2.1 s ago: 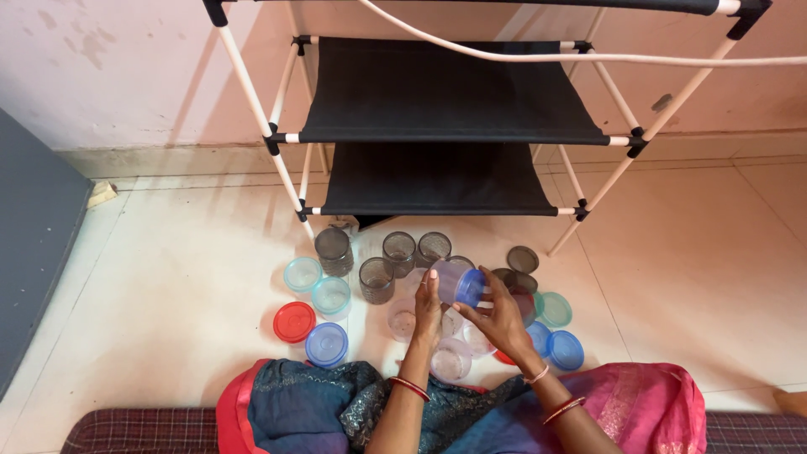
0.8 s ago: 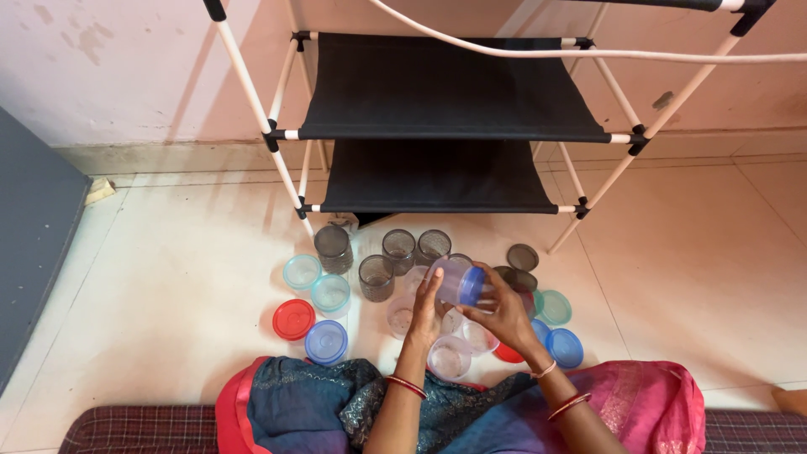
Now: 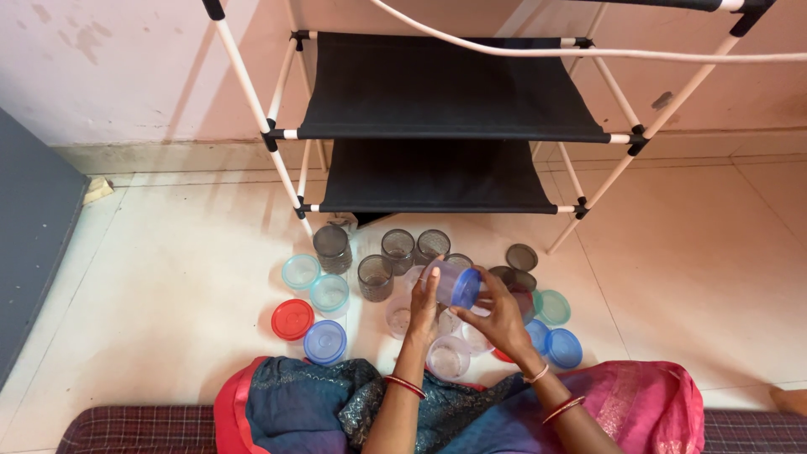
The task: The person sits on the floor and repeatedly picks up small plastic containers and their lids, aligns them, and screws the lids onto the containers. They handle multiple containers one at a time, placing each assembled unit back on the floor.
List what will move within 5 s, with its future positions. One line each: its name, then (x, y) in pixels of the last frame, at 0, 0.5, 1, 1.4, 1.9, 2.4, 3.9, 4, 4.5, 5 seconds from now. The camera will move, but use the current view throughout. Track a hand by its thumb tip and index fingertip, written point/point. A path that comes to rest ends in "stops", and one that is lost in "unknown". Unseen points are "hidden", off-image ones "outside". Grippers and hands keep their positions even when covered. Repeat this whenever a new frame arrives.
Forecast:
clear plastic container: (443, 281) (446, 280) (450, 281) (450, 282) (455, 282) (453, 281) (463, 295) (462, 294) (472, 286) (469, 285)
blue screw lid: (465, 289) (467, 289) (474, 287) (474, 290) (478, 288) (474, 291) (487, 297) (487, 299) (516, 282) (527, 290)
left hand: (434, 269)/(442, 257) (435, 271)/(441, 256) (430, 271)/(442, 256) (433, 273)/(445, 258) (442, 280)/(445, 256) (442, 278)/(445, 260) (448, 281)/(468, 281) (444, 281)/(470, 287) (448, 281)/(466, 277) (447, 280)/(459, 275)
right hand: (455, 312)/(476, 267) (457, 299)/(478, 269) (461, 311)/(479, 265) (463, 312)/(478, 264) (464, 308)/(482, 270) (474, 300)/(489, 271) (486, 322)/(477, 281) (500, 320)/(473, 289) (503, 305)/(523, 259) (514, 301)/(542, 267)

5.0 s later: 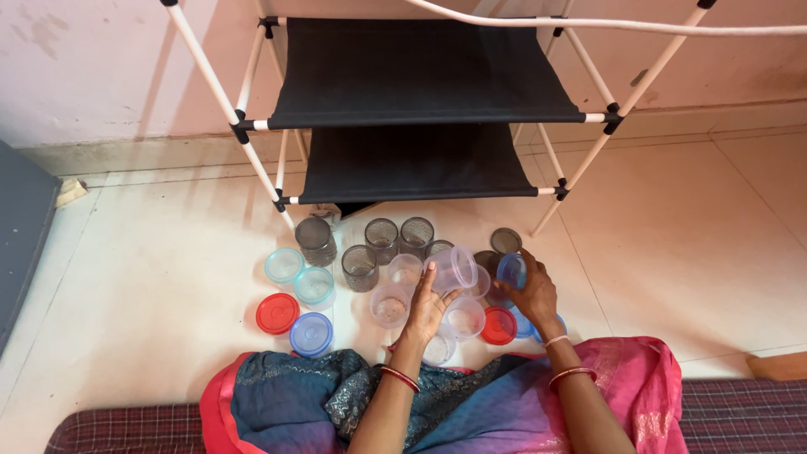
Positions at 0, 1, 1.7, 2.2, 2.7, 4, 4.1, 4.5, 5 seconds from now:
clear plastic container: (451, 270) (482, 241) (452, 244) (444, 251) (438, 250) (438, 250) (438, 250) (438, 250) hidden
blue screw lid: (511, 272) (539, 288) stops
clear plastic container: (315, 296) (315, 296) (315, 296) (315, 296) (315, 296) (302, 287) (301, 282) (340, 264) (412, 265)
teal screw lid: (313, 284) (313, 284) (313, 284) (313, 284) (313, 284) (297, 278) (300, 272) (351, 254) (438, 263)
smoky grey jar: (440, 248) (439, 257) (428, 259) (420, 266) (419, 268) (410, 269) stops
left hand: (430, 267)/(442, 261) (450, 281)/(441, 258) (434, 279)/(435, 270) (430, 288)/(429, 281) (425, 283)/(419, 273) (302, 301)/(272, 267) (307, 296)/(274, 258) (357, 282)/(320, 236) (431, 285)/(406, 234)
right hand: (497, 284)/(524, 249) (489, 261)/(488, 251) (458, 257)/(451, 253) (450, 266)/(444, 263) (444, 267)/(441, 254) (313, 299)/(288, 257) (317, 291)/(294, 247) (362, 284)/(358, 230) (431, 291)/(440, 234)

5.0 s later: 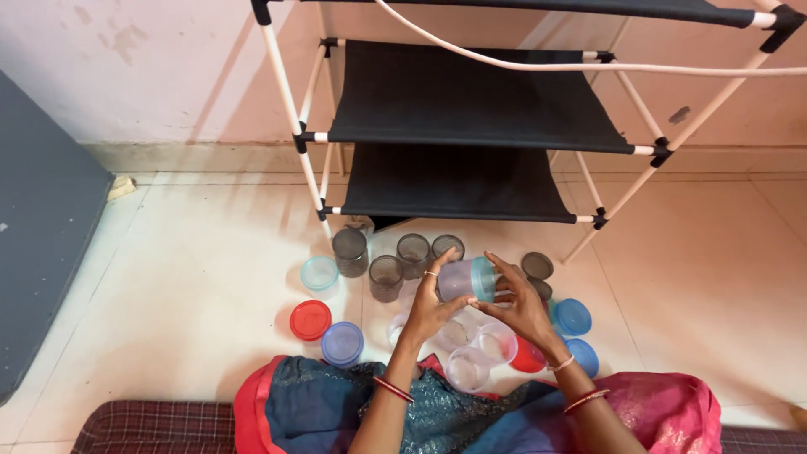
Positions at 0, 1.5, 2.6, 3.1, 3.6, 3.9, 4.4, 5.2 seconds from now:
clear plastic container: (456, 280) (471, 286) (465, 285) (467, 284) (466, 284) (467, 284) (468, 283) (477, 283)
teal screw lid: (483, 280) (495, 296) (489, 295) (492, 294) (490, 294) (493, 290) (492, 292) (499, 293)
left hand: (476, 300)/(453, 249) (461, 277)/(470, 269) (453, 275)/(463, 266) (455, 277)/(464, 268) (452, 277)/(463, 271) (453, 276)/(463, 268) (455, 279)/(463, 266) (468, 282)/(471, 262)
right hand: (475, 306)/(487, 252) (488, 321)/(498, 270) (486, 320)/(492, 272) (485, 320)/(498, 271) (486, 320)/(490, 272) (483, 312)/(511, 264) (482, 318)/(509, 267) (491, 315)/(509, 272)

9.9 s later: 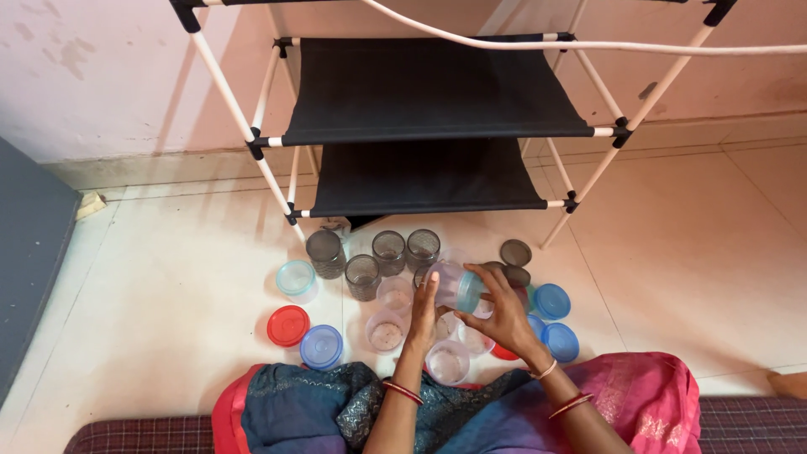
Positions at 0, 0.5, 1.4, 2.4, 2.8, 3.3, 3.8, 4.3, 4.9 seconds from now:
clear plastic container: (446, 284) (452, 280) (452, 282) (471, 284) (472, 285) (467, 283) (449, 285) (391, 289) (323, 293)
teal screw lid: (469, 291) (474, 287) (475, 290) (506, 281) (527, 288) (514, 306) stops
left hand: (433, 274)/(443, 263) (437, 283)/(440, 257) (448, 281)/(450, 261) (470, 292)/(457, 270) (471, 293)/(457, 270) (459, 289)/(452, 266) (452, 311)/(438, 269) (386, 321)/(372, 276) (326, 314)/(300, 277)
right hand: (458, 316)/(467, 268) (463, 306)/(476, 259) (469, 312)/(477, 262) (498, 297)/(507, 256) (515, 299)/(536, 263) (507, 288)/(504, 275) (482, 288)/(476, 271) (417, 292)/(409, 277) (342, 299)/(329, 290)

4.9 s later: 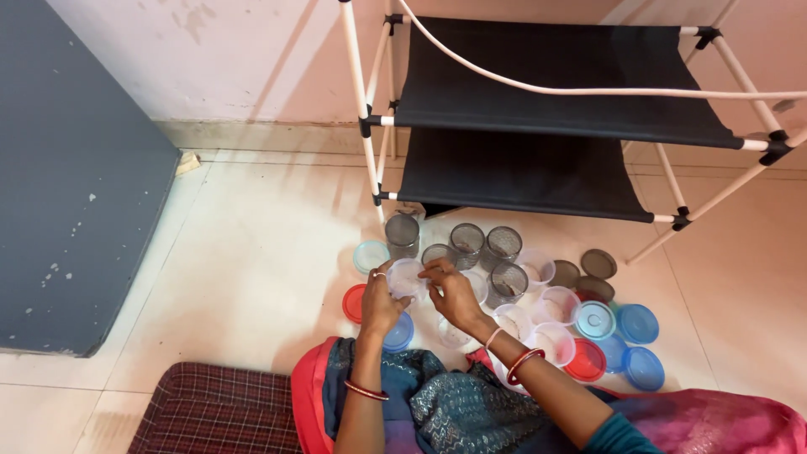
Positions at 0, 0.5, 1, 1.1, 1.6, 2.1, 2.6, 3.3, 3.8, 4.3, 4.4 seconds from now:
clear plastic container: hidden hidden hidden hidden (407, 326) (504, 285) (535, 291) (533, 284) (533, 286) (534, 286) (541, 288)
blue screw lid: (398, 332) (398, 332) (398, 332) (398, 332) (405, 316) (526, 286) (556, 303) (550, 296) (551, 299) stops
left hand: (413, 300)/(392, 260) (402, 297)/(390, 258) (384, 295)/(378, 266) (377, 294)/(377, 273) (389, 284)/(388, 271) (497, 272)/(498, 257) (529, 265)/(542, 265) (518, 275)/(527, 262) (519, 274)/(530, 262) (522, 276)/(531, 268) (532, 282)/(533, 260)
right hand: (431, 288)/(420, 277) (421, 285)/(416, 280) (416, 305)/(415, 296) (404, 330)/(405, 302) (406, 340)/(407, 297) (537, 300)/(541, 266) (547, 325)/(570, 277) (552, 325)/(579, 276) (553, 328)/(572, 279) (553, 326)/(579, 279) (551, 318)/(574, 280)

